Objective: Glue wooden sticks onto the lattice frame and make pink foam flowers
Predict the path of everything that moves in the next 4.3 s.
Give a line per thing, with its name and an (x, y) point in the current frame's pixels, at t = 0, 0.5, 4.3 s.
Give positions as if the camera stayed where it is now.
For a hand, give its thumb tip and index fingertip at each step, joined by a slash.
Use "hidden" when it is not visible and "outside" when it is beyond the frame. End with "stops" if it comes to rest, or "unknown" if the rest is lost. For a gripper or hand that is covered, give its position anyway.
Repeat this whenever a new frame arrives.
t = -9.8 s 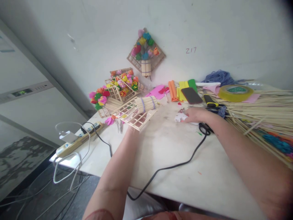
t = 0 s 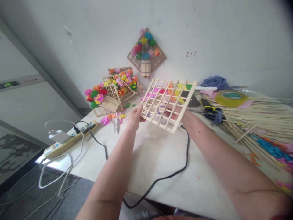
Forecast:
wooden lattice frame with stick basket: (167, 104) (153, 96) (173, 106)
left hand: (143, 105)/(145, 111) (145, 117)/(144, 116) (145, 107)/(145, 107)
right hand: (162, 108)/(162, 106) (158, 99)/(162, 104) unknown

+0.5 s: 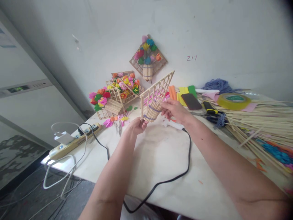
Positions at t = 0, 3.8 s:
wooden lattice frame with stick basket: (155, 99) (174, 108)
left hand: (146, 119)/(145, 118) (146, 110)/(146, 110)

